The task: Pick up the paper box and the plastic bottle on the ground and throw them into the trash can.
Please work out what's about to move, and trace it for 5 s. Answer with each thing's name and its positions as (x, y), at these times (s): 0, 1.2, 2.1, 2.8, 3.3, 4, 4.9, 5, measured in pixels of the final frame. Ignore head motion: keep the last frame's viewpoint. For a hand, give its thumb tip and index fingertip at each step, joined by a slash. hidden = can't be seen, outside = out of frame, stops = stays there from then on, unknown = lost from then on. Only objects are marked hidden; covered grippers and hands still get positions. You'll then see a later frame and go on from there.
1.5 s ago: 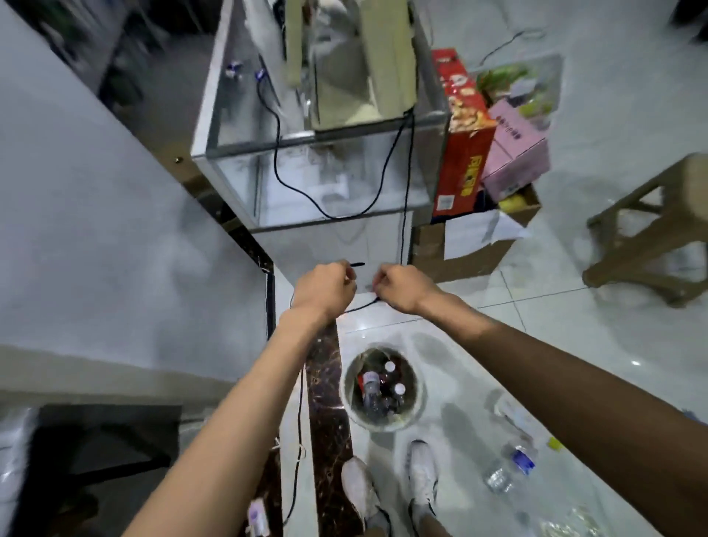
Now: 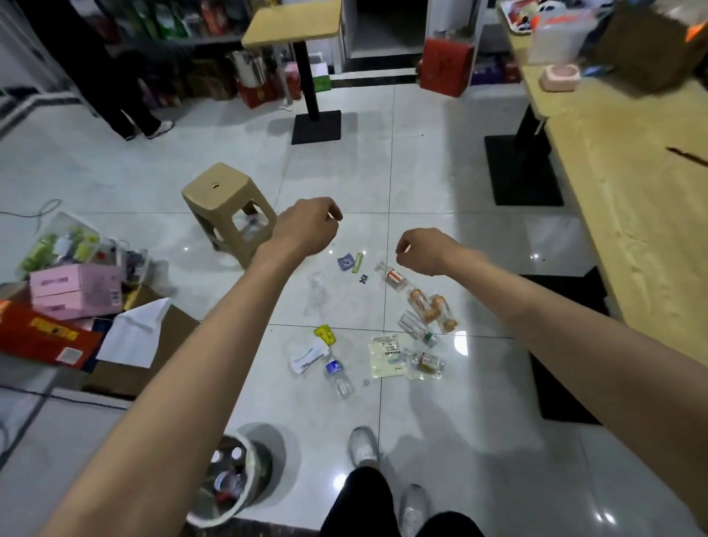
clear plastic bottle with red-striped white label: (393, 277) (393, 277) (393, 277) (369, 258) (320, 197) (174, 256) outside outside
left hand: (326, 218)/(340, 213) (348, 176)/(353, 174) (387, 279)/(394, 267) (361, 262)/(361, 248) (309, 203)/(304, 186) (156, 286)/(136, 256) outside outside
right hand: (405, 256)/(405, 258) (388, 170)/(392, 169) (391, 286)/(400, 277) (374, 265)/(373, 250) (329, 203)/(323, 182) (190, 272)/(165, 241) outside outside

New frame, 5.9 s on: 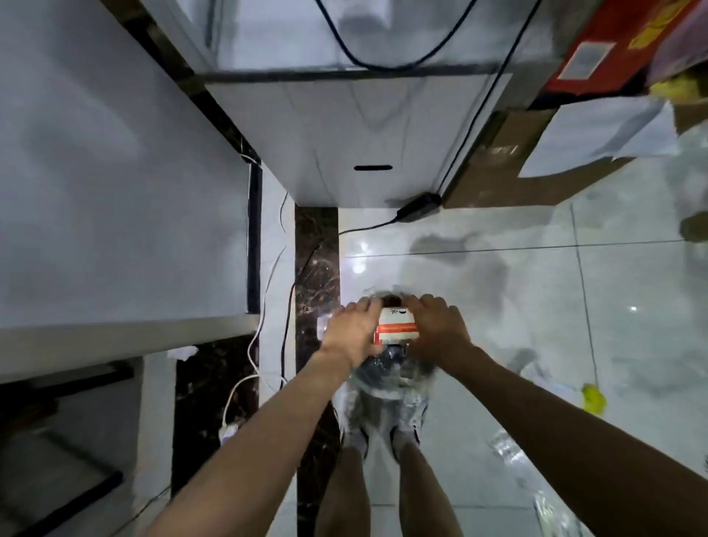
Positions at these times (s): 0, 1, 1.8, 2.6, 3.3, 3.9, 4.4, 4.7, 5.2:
left hand: (382, 347)/(376, 299) (421, 218)/(429, 200) unknown
right hand: (405, 338)/(406, 297) (472, 271)/(466, 265) unknown

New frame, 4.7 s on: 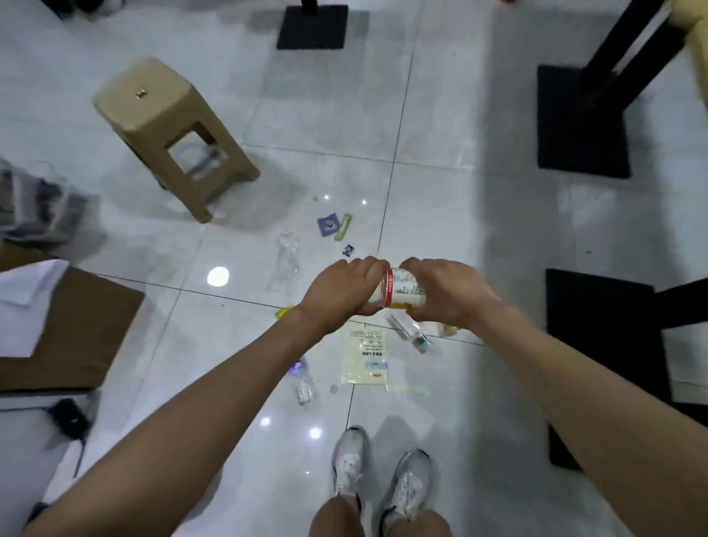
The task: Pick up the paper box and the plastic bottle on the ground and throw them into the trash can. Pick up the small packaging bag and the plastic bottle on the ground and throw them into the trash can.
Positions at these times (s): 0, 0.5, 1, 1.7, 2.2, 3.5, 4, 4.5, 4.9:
clear plastic bottle with white, red and yellow label: (396, 288) (144, 113) hidden outside outside (134, 491) stops
left hand: (375, 302)/(378, 270) outside unknown
right hand: (411, 308)/(405, 275) (173, 168)/outside unknown

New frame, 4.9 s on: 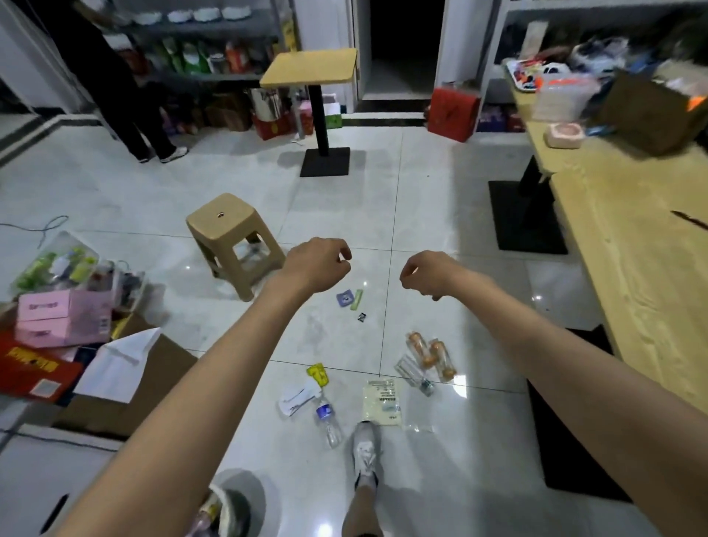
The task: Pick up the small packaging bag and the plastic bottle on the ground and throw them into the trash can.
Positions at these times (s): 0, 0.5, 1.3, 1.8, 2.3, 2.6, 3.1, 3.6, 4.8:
small dark blue candy wrapper: (362, 317) (362, 317) (362, 317) (357, 320) (346, 286) (336, 255) (296, 190) (177, 277) hidden
left hand: (343, 257)/(349, 252) (318, 209)/(325, 209) (341, 312)/(342, 308) (347, 323)/(346, 319) (329, 293)/(332, 290) (312, 251)/(316, 251) (260, 190)/(266, 194) (106, 285)/(116, 282) outside
right hand: (406, 280)/(402, 285) (363, 210)/(363, 216) (366, 319)/(364, 314) (359, 321)/(359, 319) (346, 289)/(350, 297) (329, 246)/(337, 255) (281, 177)/(294, 187) (152, 268)/(176, 276) outside/(169, 532)

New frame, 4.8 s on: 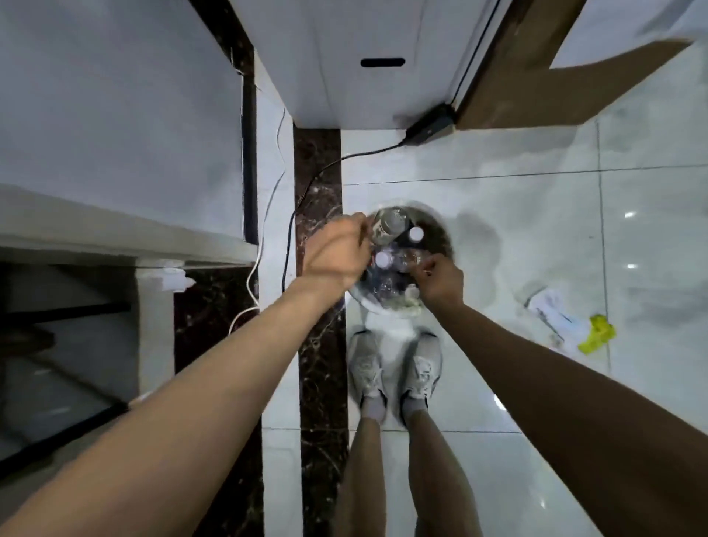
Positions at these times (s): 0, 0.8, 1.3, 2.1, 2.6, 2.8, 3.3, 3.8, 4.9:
white packaging bag: (556, 317) (556, 317) (556, 317) (556, 317) (554, 318) (542, 308) (567, 304) (552, 320) (403, 286)
left hand: (364, 233)/(370, 231) (433, 151)/(443, 148) unknown
right hand: (410, 264)/(417, 275) (452, 195)/(446, 187) outside outside (567, 348)/(598, 330) (547, 328)/(573, 313) (588, 321)/(593, 315) (598, 340)/(602, 322) (471, 209)/(466, 195)

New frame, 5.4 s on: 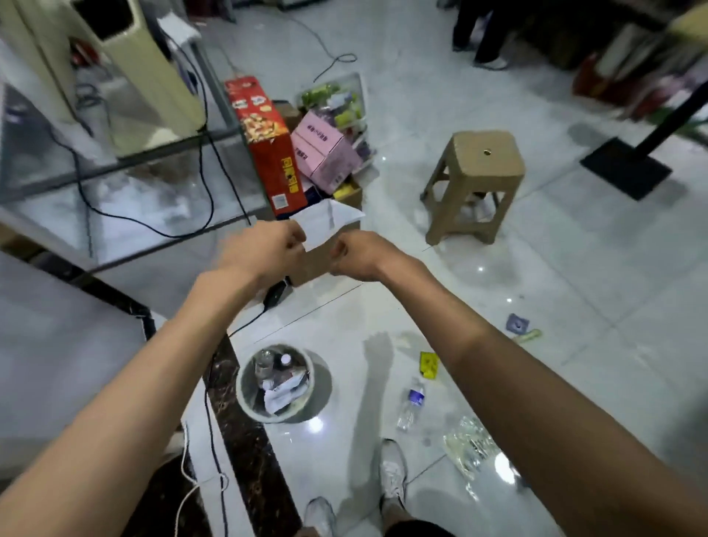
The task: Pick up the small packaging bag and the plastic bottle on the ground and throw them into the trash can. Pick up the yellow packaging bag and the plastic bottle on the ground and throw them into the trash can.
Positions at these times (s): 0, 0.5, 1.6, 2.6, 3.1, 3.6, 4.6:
yellow packaging bag: (428, 364) (428, 364) (428, 364) (419, 346) (346, 344) (265, 359) (254, 339)
left hand: (298, 240)/(303, 235) (496, 382)/(509, 365) (417, 350)/(431, 350) (415, 343)/(416, 337) (336, 353)/(330, 340) (261, 374)/(251, 352) (207, 287)/(216, 278)
right hand: (336, 265)/(338, 262) (549, 459)/(555, 426) (432, 379)/(448, 378) (426, 347)/(423, 345) (353, 347)/(349, 335) (273, 362)/(266, 343) (267, 264)/(265, 261)

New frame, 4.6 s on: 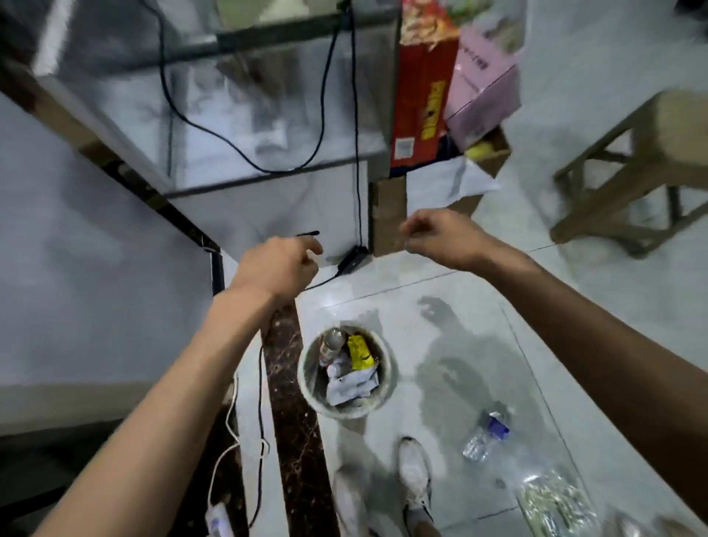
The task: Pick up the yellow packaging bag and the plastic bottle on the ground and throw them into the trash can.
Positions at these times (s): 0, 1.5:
left hand: (309, 260)/(320, 248) outside

